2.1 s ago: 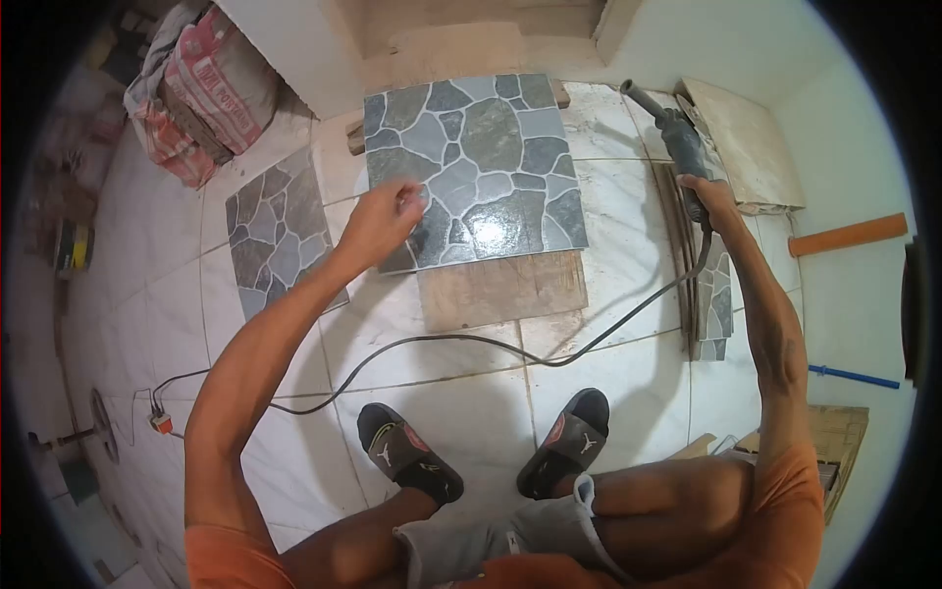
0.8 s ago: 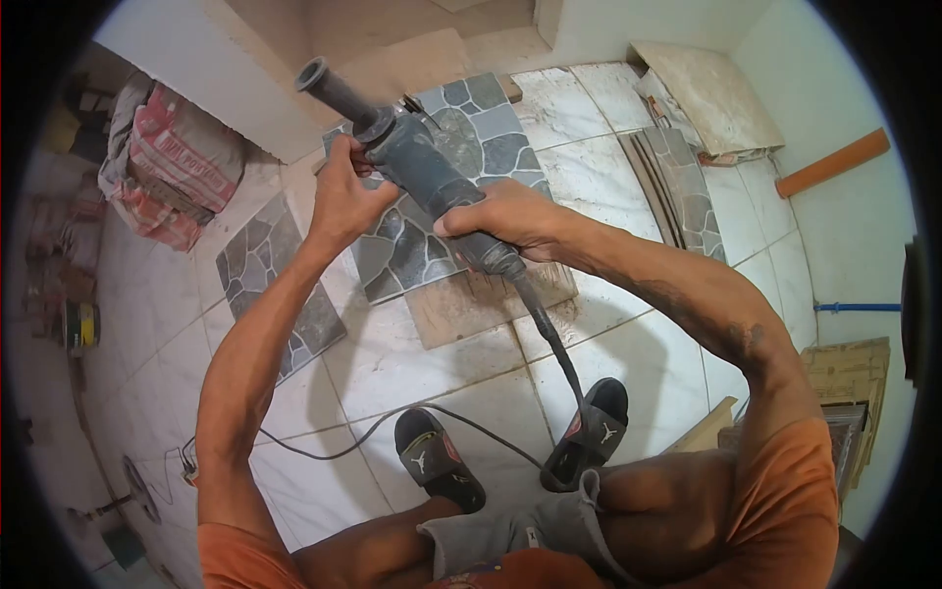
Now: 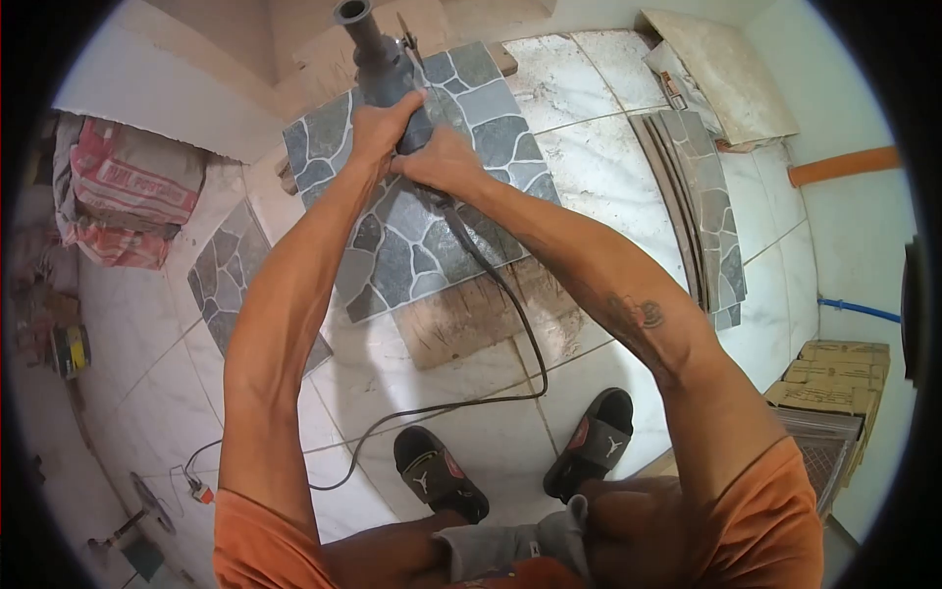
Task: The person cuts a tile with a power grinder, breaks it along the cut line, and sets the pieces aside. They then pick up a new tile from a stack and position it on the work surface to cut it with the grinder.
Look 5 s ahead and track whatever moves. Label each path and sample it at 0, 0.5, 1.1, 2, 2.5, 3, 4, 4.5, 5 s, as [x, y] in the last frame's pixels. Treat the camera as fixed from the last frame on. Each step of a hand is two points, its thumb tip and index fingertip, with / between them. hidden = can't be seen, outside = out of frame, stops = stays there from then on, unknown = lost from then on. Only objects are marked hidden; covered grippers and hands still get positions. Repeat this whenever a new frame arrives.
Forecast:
gray corded angle grinder: [400, 103] [407, 95] [406, 101] [407, 102] [409, 105] [412, 108] [413, 115] [416, 119] [419, 124]
left hand: [424, 91]/[414, 102] [421, 79]/[412, 97] [420, 78]/[412, 98] [422, 79]/[413, 100] [423, 81]/[413, 102] [424, 87]/[415, 104] [428, 95]/[418, 114] [431, 101]/[423, 118] [433, 105]/[427, 122]
right hand: [397, 166]/[433, 145] [401, 140]/[438, 120] [400, 139]/[430, 129] [397, 142]/[430, 131] [393, 141]/[432, 136] [400, 148]/[434, 138] [404, 158]/[438, 147] [404, 165]/[441, 149] [410, 169]/[446, 153]

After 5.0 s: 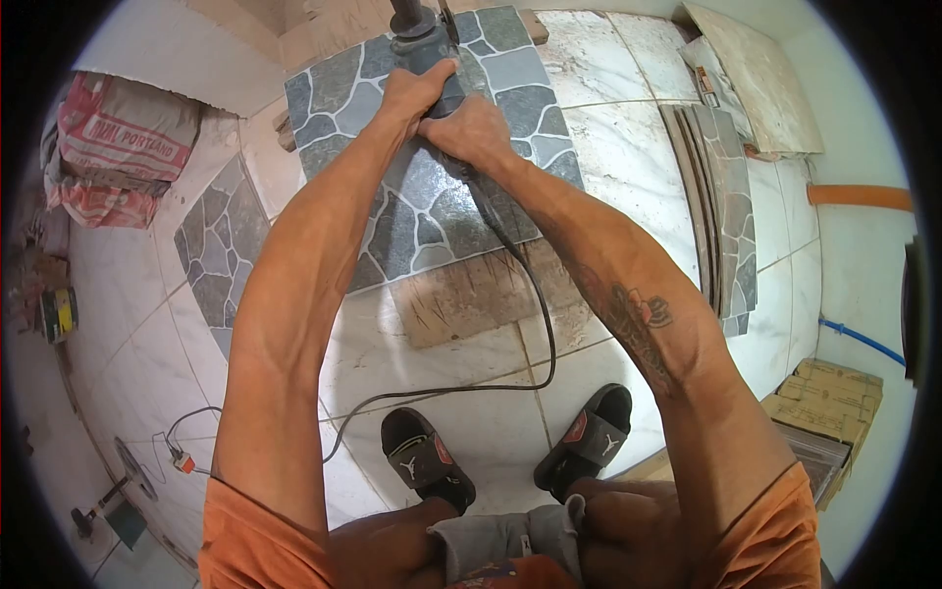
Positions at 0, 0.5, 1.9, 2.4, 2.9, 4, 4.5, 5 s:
right hand: [424, 128]/[464, 116] [421, 120]/[458, 114] [419, 113]/[454, 107] [421, 122]/[457, 112] [424, 127]/[458, 119] [428, 143]/[469, 130] stops

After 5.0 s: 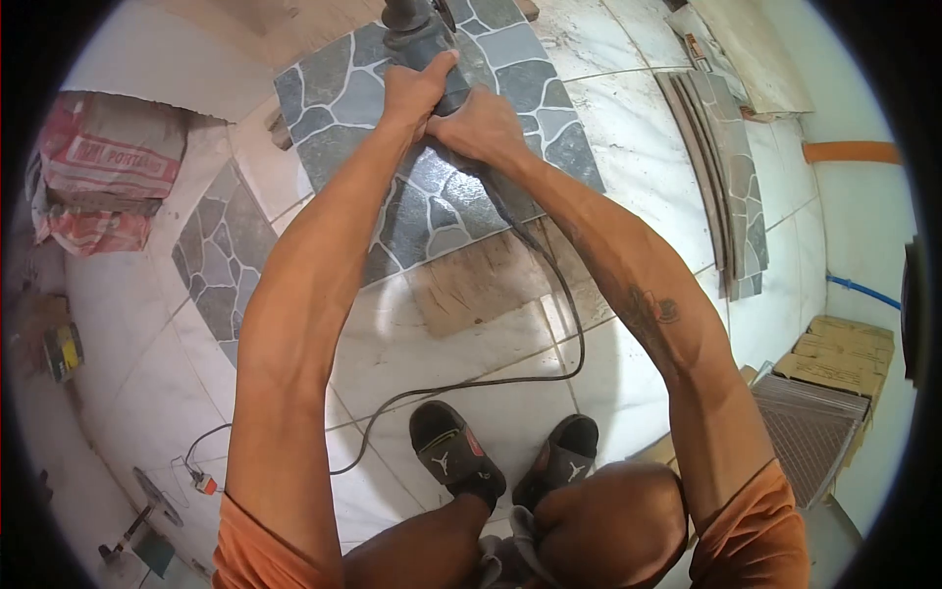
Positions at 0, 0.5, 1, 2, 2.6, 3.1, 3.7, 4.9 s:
gray corded angle grinder: [439, 74] [444, 73] [444, 73] [446, 82] [451, 90] [454, 96] [458, 103] [467, 120]
left hand: [457, 51]/[450, 69] [464, 52]/[455, 70] [466, 53]/[451, 72] [469, 61]/[456, 80] [473, 68]/[459, 85] [476, 75]/[462, 94] [477, 85]/[462, 104] [486, 100]/[472, 119]
right hand: [431, 123]/[475, 110] [441, 123]/[470, 114] [430, 121]/[469, 119] [444, 134]/[474, 123] [447, 140]/[476, 131] [444, 147]/[482, 137] [455, 158]/[484, 146] [462, 176]/[496, 159]

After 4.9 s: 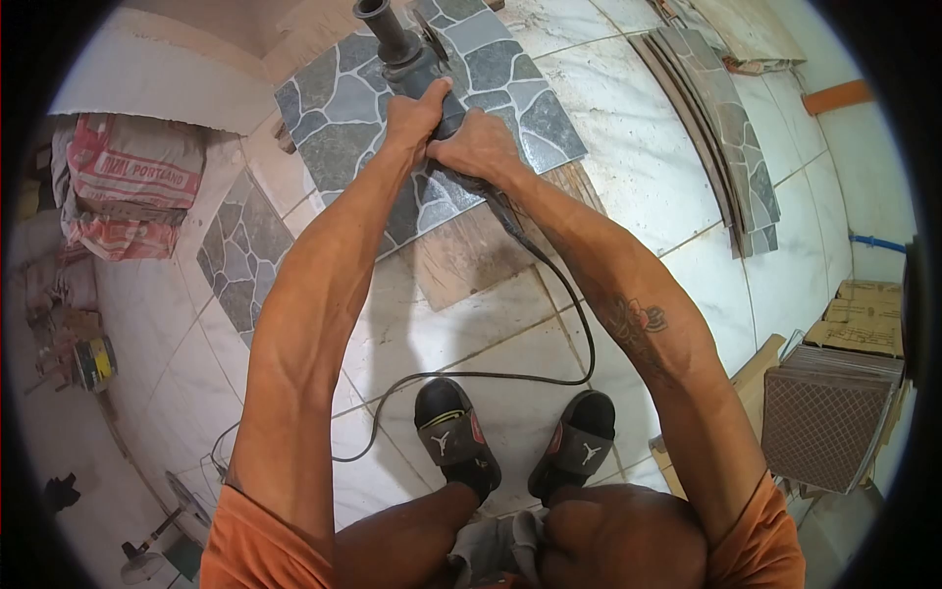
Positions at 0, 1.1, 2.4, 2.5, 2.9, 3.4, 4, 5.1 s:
gray corded angle grinder: [436, 100] [443, 111] [454, 127] [455, 128] [458, 134] [461, 139] stops
left hand: [449, 79]/[444, 100] [457, 91]/[450, 114] [469, 108]/[462, 130] [470, 110]/[464, 132] [472, 115]/[465, 136] [475, 122]/[468, 139] [475, 122]/[468, 142] [478, 128]/[471, 146]
right hand: [435, 150]/[471, 134] [442, 163]/[482, 143] [458, 182]/[494, 160] unknown

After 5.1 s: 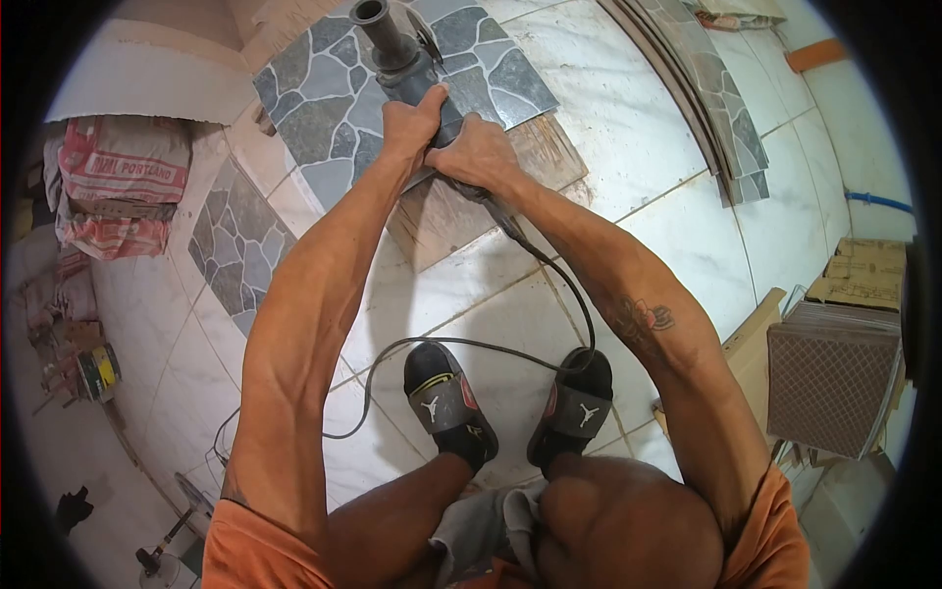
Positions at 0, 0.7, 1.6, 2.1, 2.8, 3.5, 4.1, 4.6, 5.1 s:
gray corded angle grinder: [431, 105] [436, 110] [442, 119] [445, 126] [452, 133] [457, 141] [462, 148] [467, 156] [470, 162]
left hand: [444, 87]/[440, 106] [448, 93]/[443, 111] [453, 103]/[443, 122] [457, 108]/[449, 128] [468, 113]/[457, 135] [474, 123]/[465, 143] [479, 132]/[472, 151] [481, 137]/[472, 158] [485, 144]/[481, 165]
right hand: [440, 155]/[472, 134] [443, 166]/[476, 146] [440, 174]/[481, 154] [448, 180]/[482, 164] [449, 192]/[487, 174] [470, 199]/[493, 181] [465, 210]/[498, 192] [468, 216]/[503, 194] [481, 223]/[508, 202]

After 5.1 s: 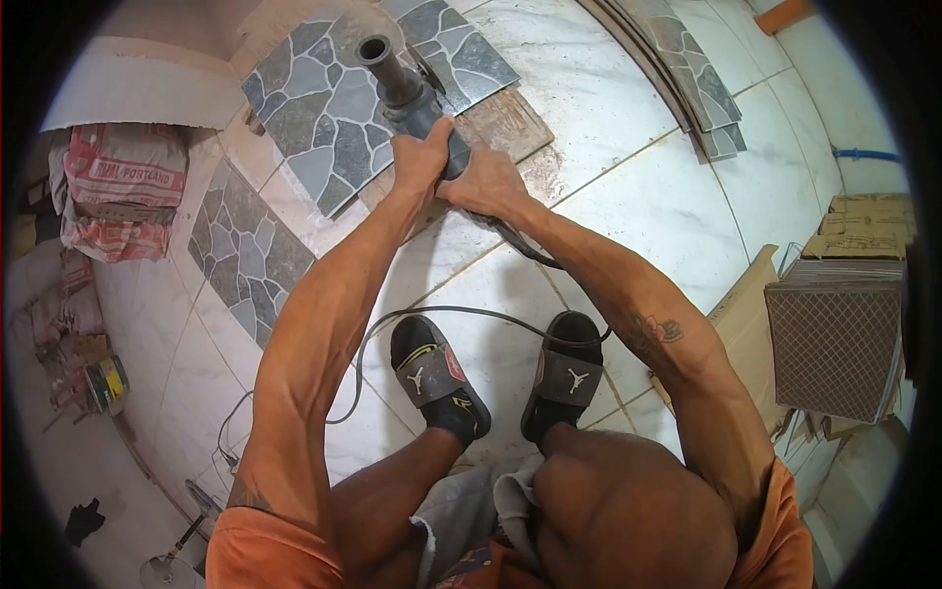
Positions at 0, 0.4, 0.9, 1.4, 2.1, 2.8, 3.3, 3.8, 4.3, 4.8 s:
gray corded angle grinder: [436, 134] [441, 139] [446, 145] [451, 153] [460, 165] [469, 177] [422, 117] [330, 15] stops
left hand: [448, 117]/[448, 138] [453, 122]/[450, 148] [460, 128]/[458, 150] [461, 135]/[463, 151] [474, 151]/[472, 167] [482, 162]/[481, 178] [443, 105]/[437, 125] outside/[343, 21] [332, 2]/[332, 26] outside/[336, 15]
right hand: [448, 187]/[475, 170] [454, 194]/[482, 172] [457, 202]/[486, 180] [463, 210]/[494, 186] [471, 223]/[504, 197] [481, 236]/[515, 211] [435, 183]/[472, 156] [333, 61]/[368, 46] [327, 52]/[356, 39] [323, 47]/[357, 36]

